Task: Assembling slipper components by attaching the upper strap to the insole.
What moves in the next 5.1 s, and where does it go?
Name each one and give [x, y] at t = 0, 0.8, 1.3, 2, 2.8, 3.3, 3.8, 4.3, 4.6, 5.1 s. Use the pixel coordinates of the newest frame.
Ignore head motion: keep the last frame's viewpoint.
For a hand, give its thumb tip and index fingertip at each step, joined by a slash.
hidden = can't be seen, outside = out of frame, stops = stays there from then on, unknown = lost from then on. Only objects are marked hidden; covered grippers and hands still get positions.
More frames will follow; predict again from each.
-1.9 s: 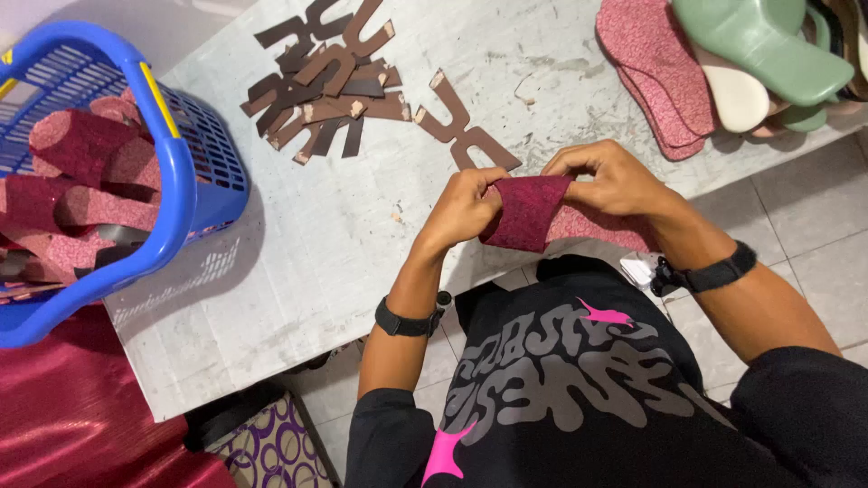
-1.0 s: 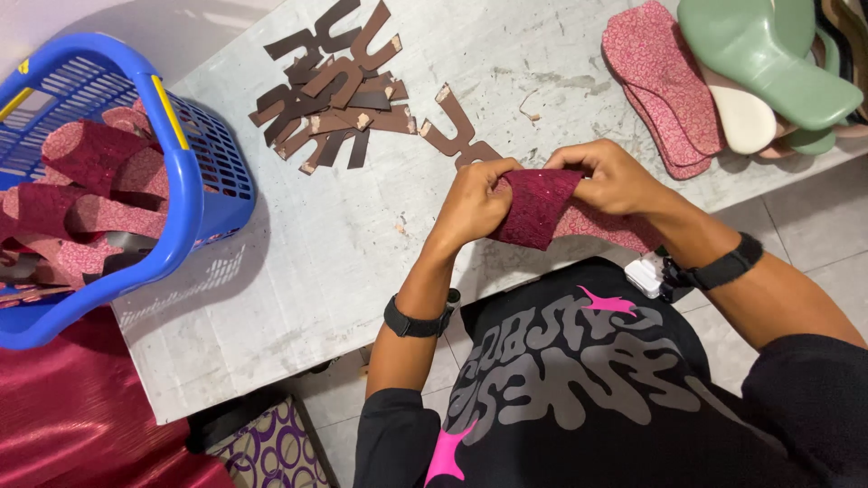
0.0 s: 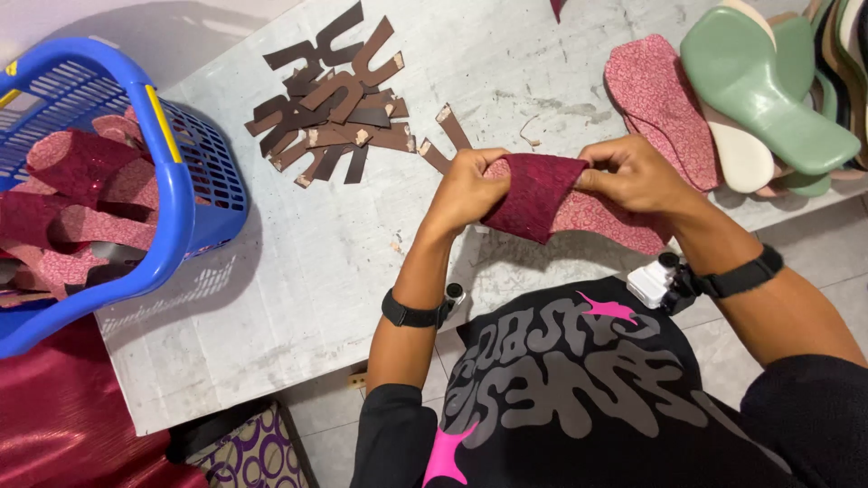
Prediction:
pink slipper with maroon strap: [570, 206] [576, 210] [573, 216] [538, 155] [503, 166] [515, 164] [513, 176] [512, 186] [520, 186] [536, 223]
left hand: [517, 175]/[526, 175] [508, 185]/[523, 174] [521, 186]/[530, 178] [521, 147]/[493, 124] [477, 161]/[475, 146] [499, 162]/[498, 149] [496, 171]/[501, 161] [496, 180]/[499, 167] [510, 191]/[509, 177] [456, 179]/[488, 202]
right hand: [574, 180]/[574, 185] [581, 190]/[583, 193] [567, 189]/[563, 189] [558, 122]/[555, 115] [514, 170]/[511, 148] [534, 161]/[532, 148] [533, 177]/[527, 156] [532, 182]/[524, 165] [538, 179]/[527, 163] [554, 211]/[534, 197]

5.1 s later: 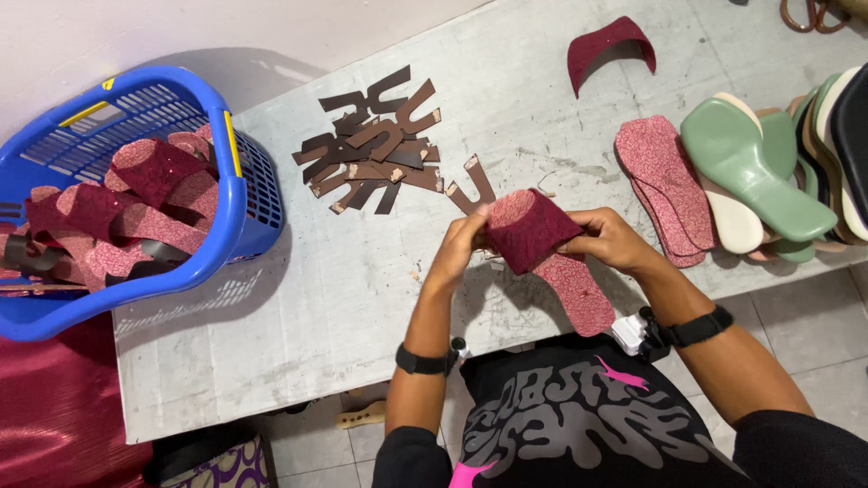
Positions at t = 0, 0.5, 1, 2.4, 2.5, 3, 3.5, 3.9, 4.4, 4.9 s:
pink slipper with maroon strap: [548, 256] [570, 257] [592, 265] [563, 261] [554, 257] [461, 264] [364, 301] [306, 303] [193, 314] [30, 293]
left hand: [481, 208]/[506, 234] [511, 243]/[510, 247] [532, 256]/[543, 246] [510, 240]/[511, 238] [496, 233]/[497, 239] [396, 260]/[399, 261] [310, 302]/[312, 286] [256, 300]/[256, 280] [146, 300]/[144, 283] outside
right hand: [564, 249]/[546, 235] [566, 244]/[560, 244] [586, 256]/[582, 257] [558, 244]/[550, 239] [549, 238]/[539, 235] [463, 245]/[457, 242] [361, 283]/[354, 280] [303, 288]/[296, 285] [203, 303]/[189, 294] [14, 280]/[33, 257]

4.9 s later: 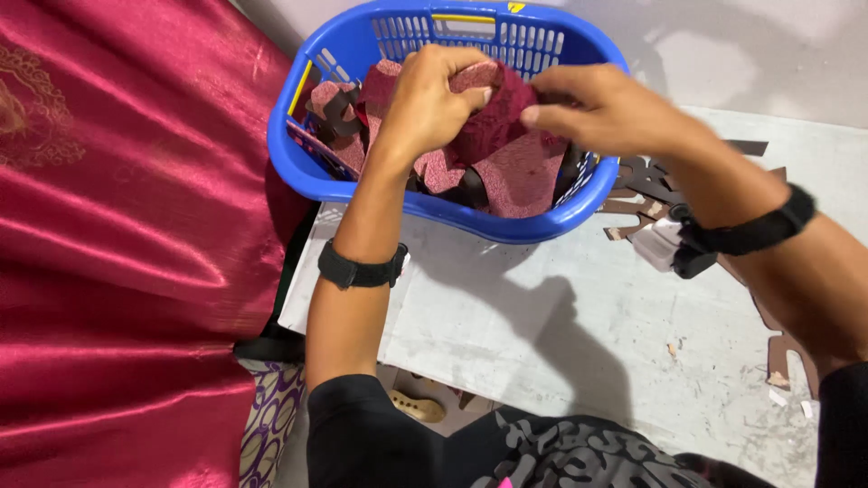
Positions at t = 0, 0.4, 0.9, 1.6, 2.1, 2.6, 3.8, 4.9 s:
pink slipper with maroon strap: [505, 136] [465, 145] [462, 147] [468, 144] [469, 135] stops
left hand: [489, 92]/[492, 64] [452, 114]/[452, 96] [459, 114]/[459, 90] [441, 115]/[440, 105] [437, 105]/[427, 99] [433, 113]/[429, 106] [433, 114]/[427, 109] [427, 124]/[415, 112]
right hand: [529, 118]/[530, 103] [478, 131]/[488, 127] [468, 120]/[475, 98] [476, 118]/[482, 94] [481, 110]/[489, 91] [480, 115]/[489, 98] [486, 121]/[487, 88] [504, 118]/[509, 83]

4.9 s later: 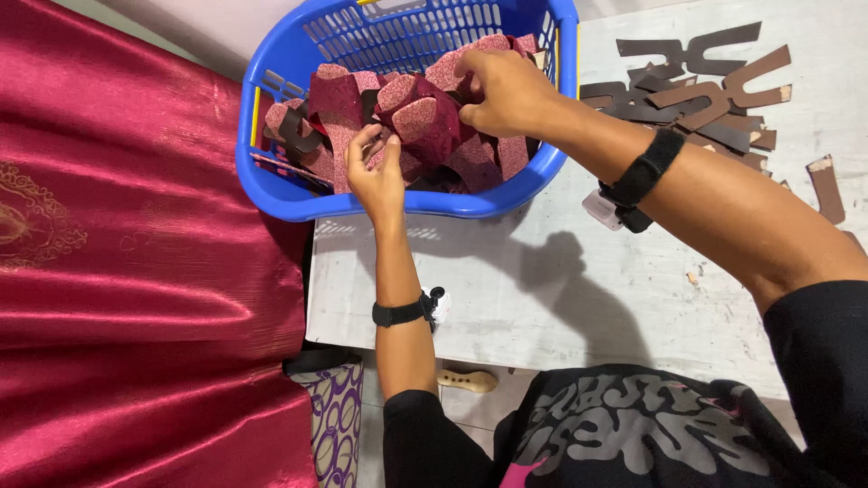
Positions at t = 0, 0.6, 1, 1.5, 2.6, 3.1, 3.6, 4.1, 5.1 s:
pink slipper with maroon strap: [446, 140] [442, 111] stops
left hand: [393, 139]/[377, 129] [409, 154]/[371, 135] [444, 195]/[411, 170] [604, 215]/[593, 189] outside outside outside outside outside
right hand: [467, 114]/[463, 72] [497, 127]/[494, 107] [684, 188]/[682, 165] outside outside outside outside outside outside

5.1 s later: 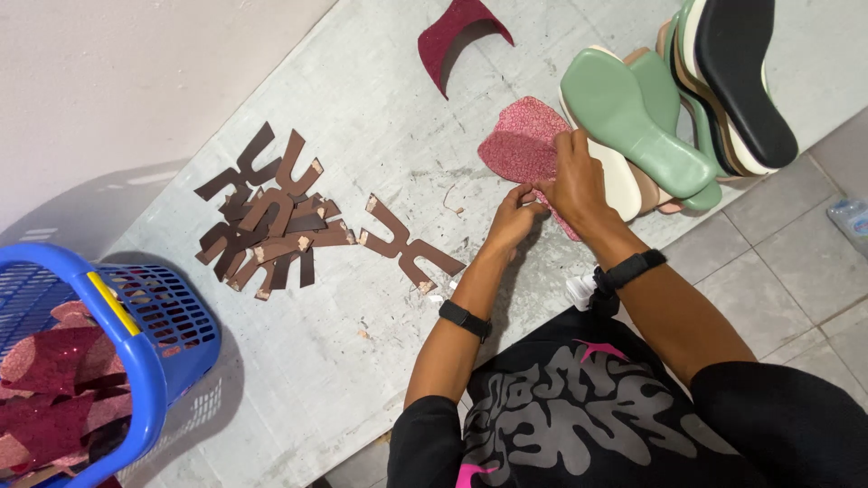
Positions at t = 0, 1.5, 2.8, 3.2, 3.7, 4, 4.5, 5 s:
pink patterned insole: [540, 171] [491, 189] [368, 238] [366, 297] [336, 409] [334, 461] outside outside
maroon fabric upper strap: [454, 30] [454, 30] [422, 85] [407, 190] [395, 279] [400, 315] [427, 340] [365, 359]
left hand: [543, 207]/[530, 185] [496, 181]/[505, 179] [403, 231]/[403, 222] [407, 269]/[389, 249] [366, 341]/[373, 334] [363, 379]/[366, 374] [387, 401]/[379, 386] [417, 430]/[385, 403]
right hand: [538, 185]/[555, 144] [512, 160]/[516, 165] [437, 83]/[442, 89] [421, 198]/[428, 202] [411, 309]/[422, 313] [436, 332]/[410, 333] [469, 393]/[449, 368] [398, 424]/[381, 396]

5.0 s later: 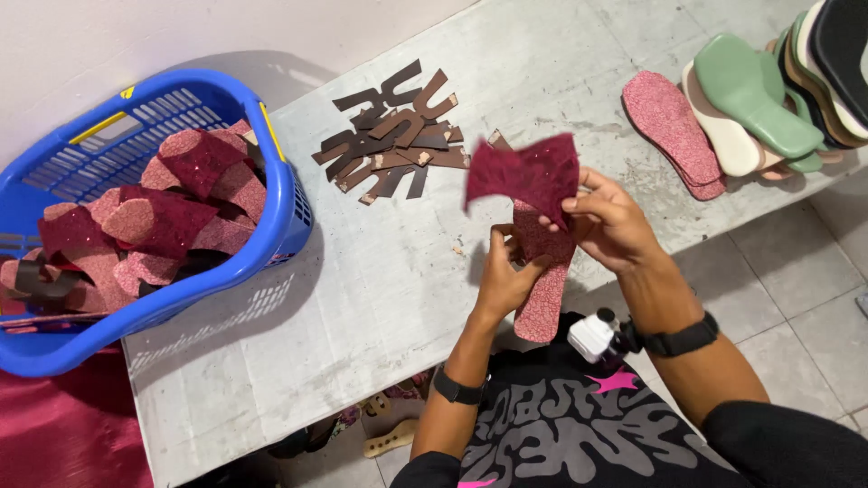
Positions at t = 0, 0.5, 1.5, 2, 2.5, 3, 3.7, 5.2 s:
pink patterned insole: [542, 255] [543, 246] [550, 219] [559, 197] [582, 148] [596, 142] [588, 149] [445, 184]
maroon fabric upper strap: [526, 175] [548, 197] [546, 188] [554, 164] [580, 116] [594, 110] [582, 117] [427, 162]
left hand: [549, 258]/[521, 232] [549, 251]/[519, 236] [561, 228]/[502, 189] [569, 204]/[512, 168] [588, 160]/[530, 136] [586, 151]/[554, 145] [584, 149]/[547, 137] [430, 191]/[422, 181]
right hand: [569, 204]/[558, 180] [600, 214]/[590, 199] [587, 197]/[580, 171] [581, 176]/[577, 153] [598, 152]/[593, 107] [602, 123]/[599, 100] [592, 134]/[584, 112] [456, 178]/[451, 165]

